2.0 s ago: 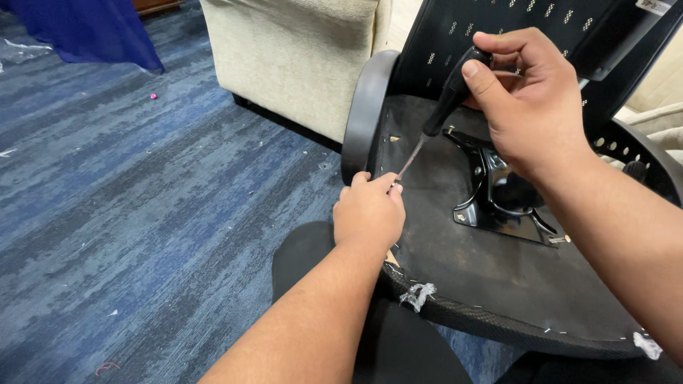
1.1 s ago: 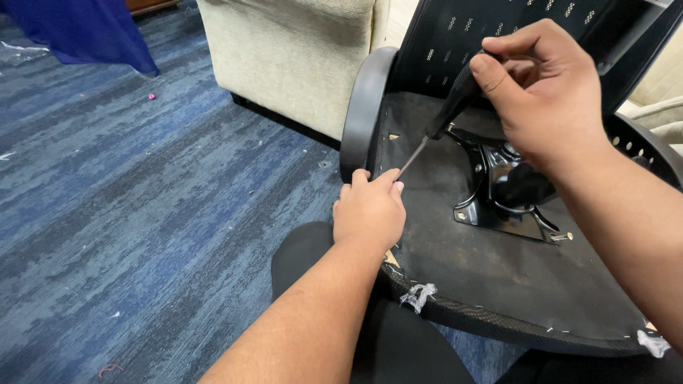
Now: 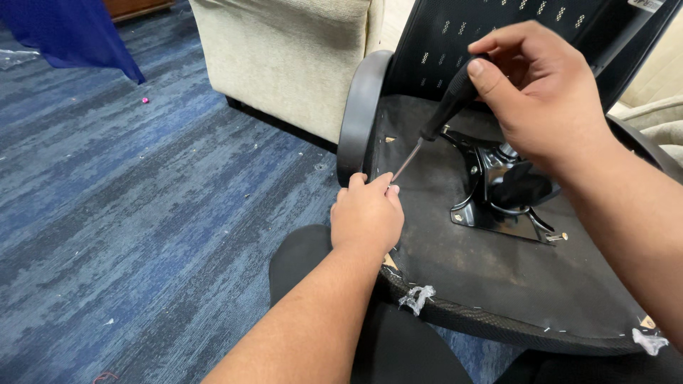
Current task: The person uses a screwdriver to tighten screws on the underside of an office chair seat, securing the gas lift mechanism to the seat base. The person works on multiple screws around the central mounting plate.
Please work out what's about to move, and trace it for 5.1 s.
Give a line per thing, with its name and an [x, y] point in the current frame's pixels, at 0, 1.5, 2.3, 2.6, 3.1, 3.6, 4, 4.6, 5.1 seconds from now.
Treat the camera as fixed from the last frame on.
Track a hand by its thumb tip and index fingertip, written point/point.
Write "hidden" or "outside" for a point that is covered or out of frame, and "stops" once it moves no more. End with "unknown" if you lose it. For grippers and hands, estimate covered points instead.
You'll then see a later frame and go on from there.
right hand: [470, 68]/[476, 51] [482, 83]/[483, 62] [470, 77]/[472, 67] [477, 80]/[478, 64] [477, 81]/[487, 72] [486, 78]/[485, 63] [478, 76]/[482, 67] [472, 83]/[485, 64] [486, 77]/[487, 64]

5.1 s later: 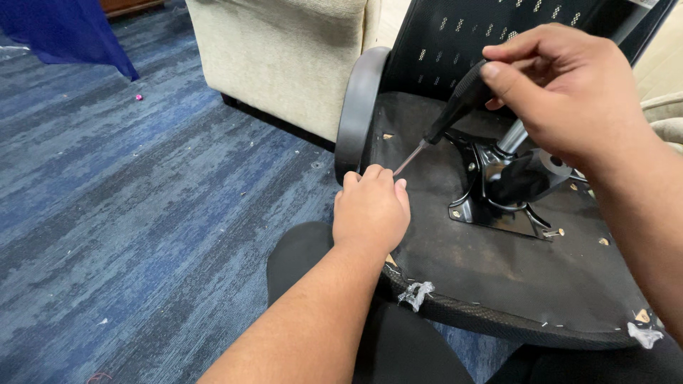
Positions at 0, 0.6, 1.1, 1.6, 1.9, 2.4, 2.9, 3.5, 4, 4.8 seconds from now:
left hand: [402, 186]/[389, 184] [404, 191]/[387, 170] [404, 199]/[389, 169] [406, 199]/[390, 180] [406, 200]/[389, 181] [407, 203]/[390, 178] [407, 202]/[390, 167] [407, 203]/[389, 161] [406, 201]/[383, 158] unknown
right hand: [491, 73]/[492, 60] [485, 73]/[494, 62] [479, 80]/[494, 71] [494, 75]/[495, 64] [484, 77]/[496, 70] [499, 87]/[498, 74] [500, 86]/[503, 72] [481, 87]/[501, 70] [477, 87]/[483, 68] [478, 82]/[485, 64]

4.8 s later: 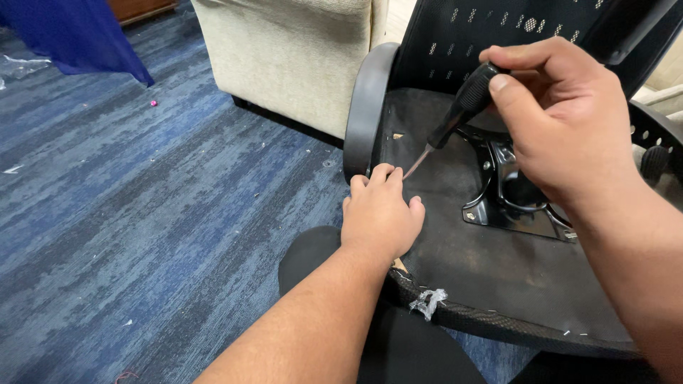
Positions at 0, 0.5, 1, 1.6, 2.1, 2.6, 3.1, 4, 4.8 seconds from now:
right hand: [487, 86]/[494, 66] [491, 88]/[498, 76] [476, 96]/[488, 75] [495, 88]/[492, 70] [485, 82]/[498, 66] [507, 80]/[508, 69] [495, 90]/[498, 69] [486, 88]/[497, 70] [479, 83]/[499, 65]

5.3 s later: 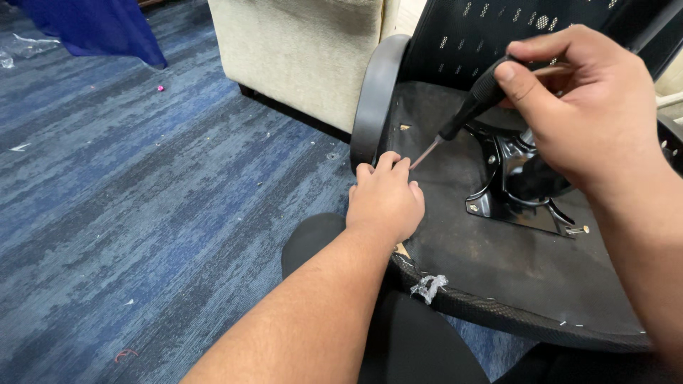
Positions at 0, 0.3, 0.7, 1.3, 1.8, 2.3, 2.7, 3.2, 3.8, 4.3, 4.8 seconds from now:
right hand: [506, 73]/[517, 59] [505, 73]/[517, 61] [507, 85]/[526, 72] [510, 89]/[512, 75] [511, 80]/[523, 66] [502, 78]/[521, 65] [492, 85]/[507, 63] [506, 86]/[506, 65] [506, 79]/[521, 65] [510, 89]/[517, 60] [500, 78]/[505, 63]

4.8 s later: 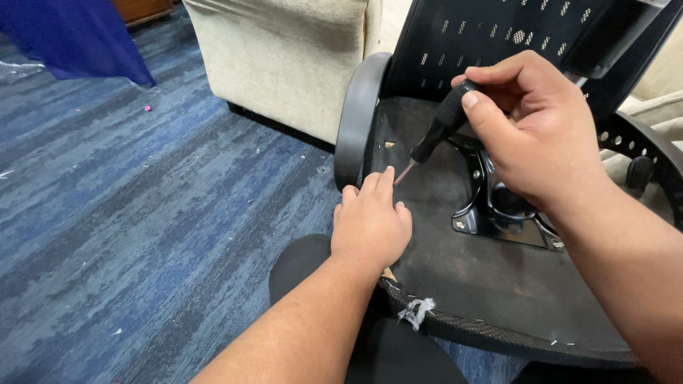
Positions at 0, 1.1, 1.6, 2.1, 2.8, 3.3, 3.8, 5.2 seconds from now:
right hand: [471, 103]/[476, 88] [463, 98]/[479, 75] [469, 107]/[496, 82] [479, 105]/[488, 86] [469, 97]/[484, 81] [487, 98]/[489, 83] [471, 101]/[488, 86] [467, 107]/[471, 86]

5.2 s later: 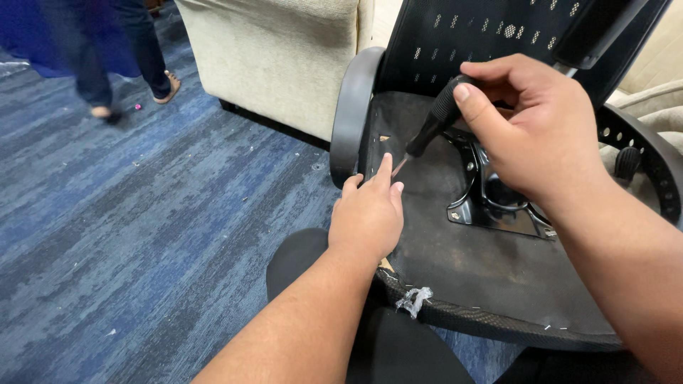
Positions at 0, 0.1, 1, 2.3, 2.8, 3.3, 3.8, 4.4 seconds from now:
black-handled screwdriver: [428, 131] [426, 133] [436, 131] [476, 85] [474, 103] [482, 144] [509, 182] [673, 181]
left hand: [399, 189]/[386, 157] [397, 188]/[386, 157] [384, 196]/[371, 144] [480, 101]/[473, 63] [479, 120]/[478, 83] [571, 175]/[590, 154] [613, 268]/[612, 240] [540, 281]/[511, 211]
right hand: [462, 97]/[465, 77] [451, 88]/[470, 74] [470, 90]/[477, 70] [453, 237]/[456, 192] [451, 231]/[446, 202] [482, 230]/[527, 185] [498, 237]/[517, 204] [649, 190]/[672, 184]

